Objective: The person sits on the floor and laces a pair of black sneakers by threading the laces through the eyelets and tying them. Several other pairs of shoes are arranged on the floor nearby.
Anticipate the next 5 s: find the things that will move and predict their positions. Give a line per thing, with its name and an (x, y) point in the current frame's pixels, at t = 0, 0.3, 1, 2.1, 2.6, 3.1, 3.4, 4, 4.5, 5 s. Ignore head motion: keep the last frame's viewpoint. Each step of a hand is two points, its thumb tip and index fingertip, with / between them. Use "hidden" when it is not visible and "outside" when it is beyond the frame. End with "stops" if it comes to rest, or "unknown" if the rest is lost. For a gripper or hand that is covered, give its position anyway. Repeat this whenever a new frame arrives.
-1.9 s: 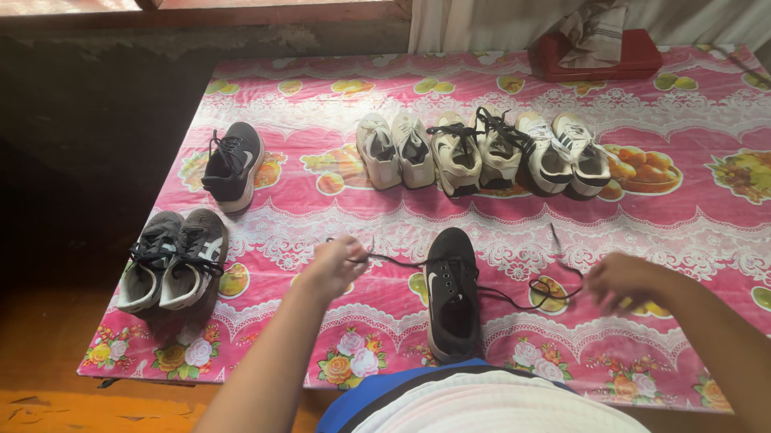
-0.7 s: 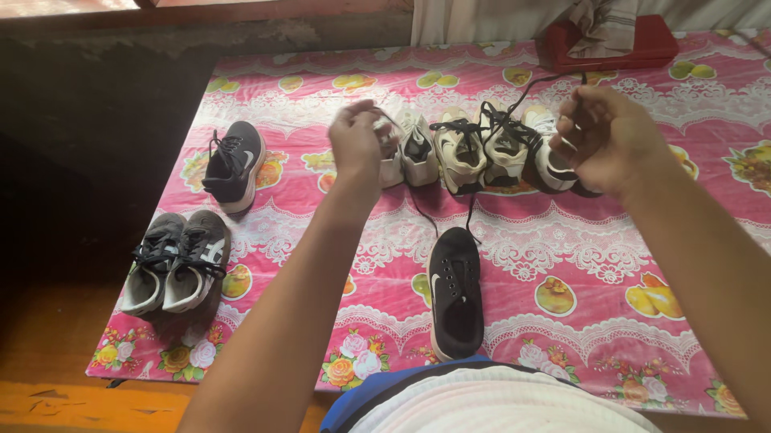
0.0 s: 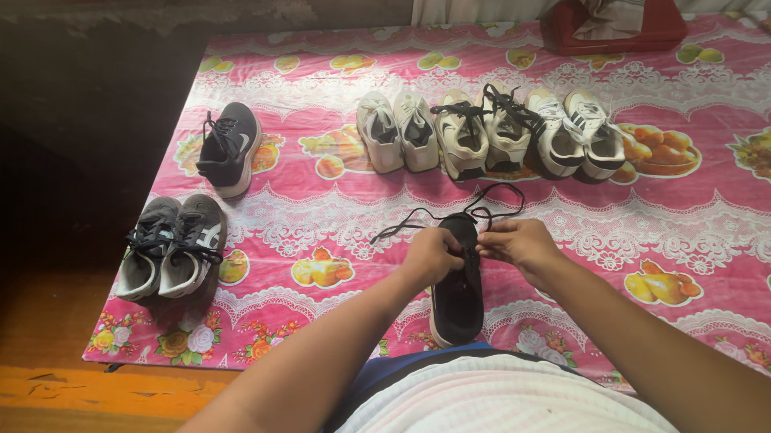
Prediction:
black shoelace: (463, 226) (463, 224) (456, 223) (460, 221) (456, 221) (459, 219) (466, 229) (487, 240) (462, 241) (451, 235)
left hand: (460, 263)/(453, 249) (462, 263)/(456, 249) (462, 258)/(457, 253) (460, 263)/(457, 254) (461, 253)/(458, 249) (481, 271)/(460, 254) (485, 283)/(454, 252) (476, 285)/(456, 253) (429, 225)/(418, 214) (437, 225)/(432, 224)
right hand: (483, 234)/(481, 234) (480, 234)/(482, 232) (466, 248)/(469, 244) (465, 257)/(467, 253) (467, 259)/(486, 236) (471, 245)/(472, 241) (529, 163)/(518, 170) (733, 144)/(725, 134) (498, 252)/(498, 252) (462, 253)/(462, 246)

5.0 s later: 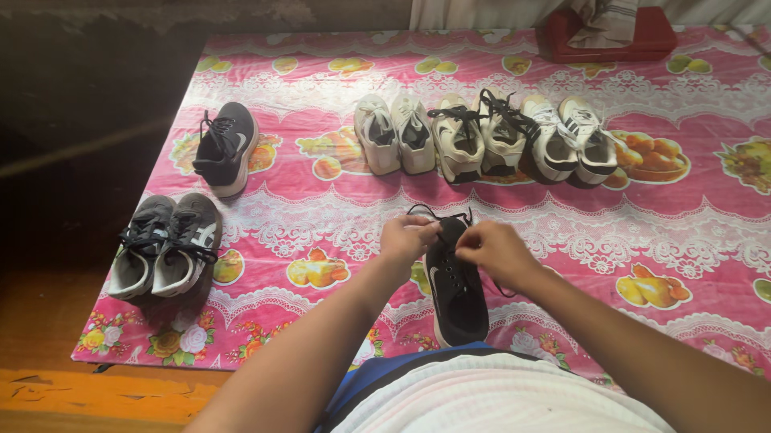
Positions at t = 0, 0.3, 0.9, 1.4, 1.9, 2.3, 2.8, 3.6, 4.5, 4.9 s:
black shoelace: (451, 236) (451, 234) (450, 235) (452, 236) (458, 238) (451, 241) (452, 243) (452, 247) (458, 251) (482, 237)
left hand: (437, 226)/(432, 224) (437, 248)/(428, 234) (437, 255)/(433, 235) (436, 256)/(438, 226) (443, 253)/(458, 218) (441, 260)/(422, 231) (443, 259)/(447, 244) (438, 252)/(413, 229) (458, 256)/(435, 242) (455, 270)/(443, 241)
right hand: (462, 253)/(462, 247) (459, 264)/(458, 256) (458, 264)/(457, 255) (459, 264)/(456, 255) (459, 262)/(457, 253) (455, 260)/(457, 256) (456, 263)/(456, 256) (449, 264)/(453, 255) (466, 249)/(463, 251) (604, 115)/(589, 115)

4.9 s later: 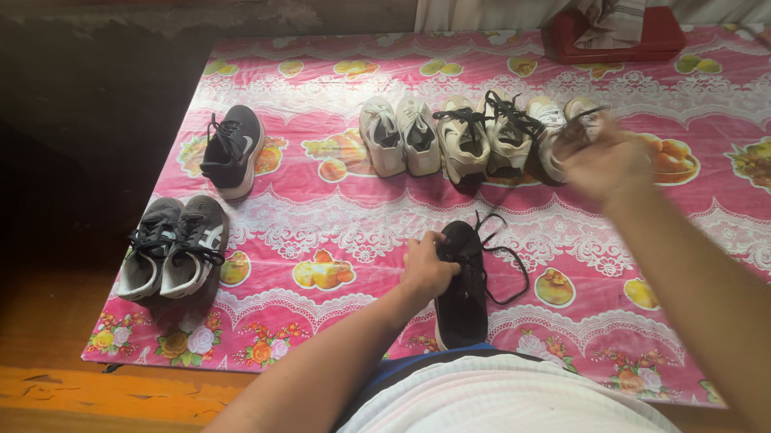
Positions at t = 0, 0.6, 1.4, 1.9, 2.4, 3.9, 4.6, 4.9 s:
black shoelace: (484, 238) (481, 251) (478, 248) (476, 252) (468, 247) (443, 197) (454, 240) (460, 210)
left hand: (458, 271)/(445, 243) (456, 266)/(440, 247) (453, 270)/(439, 241) (456, 270)/(452, 247) (456, 271)/(448, 232) (446, 10)/(451, 41) (430, 125)/(448, 123) (449, 7)/(467, 17)
right hand: (607, 115)/(592, 116) (483, 239)/(484, 223) (489, 217)/(492, 218) (469, 259)/(473, 260) (456, 234)/(460, 239) (503, 86)/(506, 93) (508, 136)/(520, 149) outside

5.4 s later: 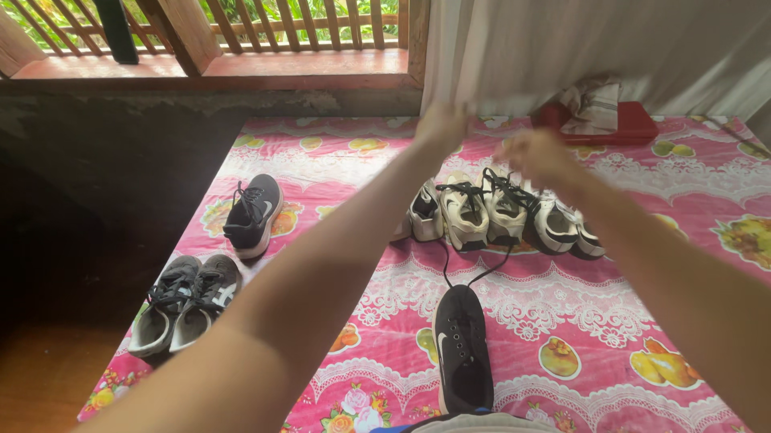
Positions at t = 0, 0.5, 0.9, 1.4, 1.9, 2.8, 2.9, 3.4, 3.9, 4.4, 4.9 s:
black shoelace: (467, 277) (457, 304) (443, 301) (464, 313) (469, 312) (478, 308) (480, 304) (478, 298) (469, 282) (470, 286) (468, 300)
left hand: (463, 111)/(466, 128) (450, 316)/(441, 300) (457, 332)/(438, 308) (459, 334)/(436, 311) (458, 333)/(436, 309) (452, 295)/(446, 296) (452, 290)/(446, 289) (465, 289)/(458, 284) (454, 253)/(458, 270) (455, 259)/(458, 274) (403, 235)/(392, 238)
right hand: (498, 157)/(495, 161) (463, 307)/(460, 298) (457, 314)/(456, 307) (482, 315)/(483, 314) (466, 288)/(470, 289) (477, 287)/(485, 298) (481, 280)/(487, 293) (480, 273)/(479, 284) (477, 250)/(477, 260) (480, 256)/(480, 272) (526, 240)/(518, 233)

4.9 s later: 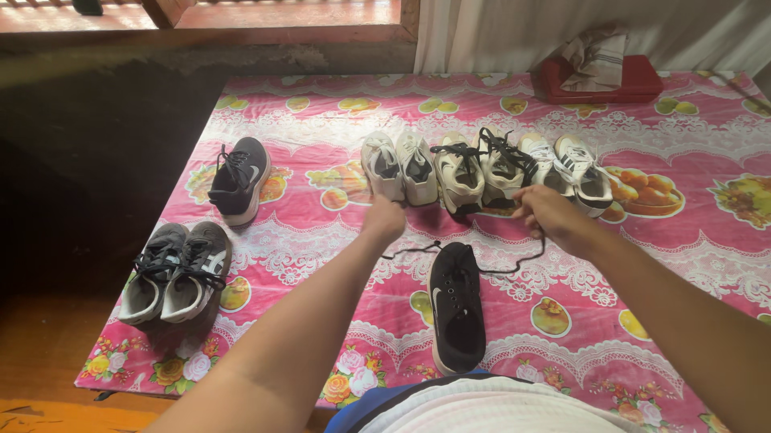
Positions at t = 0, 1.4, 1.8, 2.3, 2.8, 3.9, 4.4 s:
black shoelace: (463, 267) (416, 254) (419, 254) (419, 262) (394, 256) (443, 263) (432, 258)
left hand: (396, 203)/(385, 206) (452, 288)/(441, 282) (451, 281)/(447, 283) (377, 250)/(384, 253) (234, 224)/(246, 214) (368, 156)/(368, 162) (245, 178)/(253, 171)
right hand: (523, 205)/(514, 199) (465, 287)/(463, 277) (460, 283)/(462, 265) (462, 288)/(472, 261) (468, 288)/(477, 264) (425, 209)/(426, 226) (424, 228)/(426, 242)

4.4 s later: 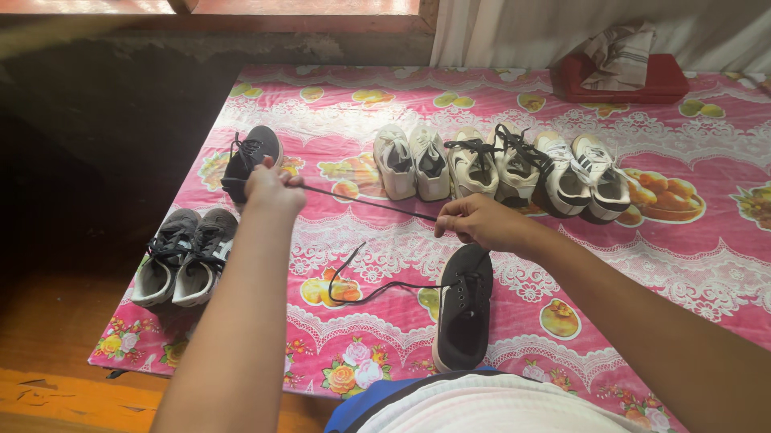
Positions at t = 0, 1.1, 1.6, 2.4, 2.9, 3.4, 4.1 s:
black sneaker with white sole: (464, 308) (473, 307) (481, 310) (467, 304) stops
black shoelace: (443, 255) (405, 277) (415, 283) (475, 280) (472, 285) stops
left hand: (259, 169)/(267, 161) (473, 283)/(471, 277) (488, 286)/(485, 283) (472, 287)/(461, 268) (457, 277)/(448, 274) (451, 289)/(448, 283) (434, 282)/(429, 279)
right hand: (437, 224)/(439, 239) (490, 292)/(489, 291) (505, 291)/(498, 295) (645, 252)/(631, 249) (514, 274)/(512, 268) (540, 280)/(541, 280) (563, 297)/(567, 301)

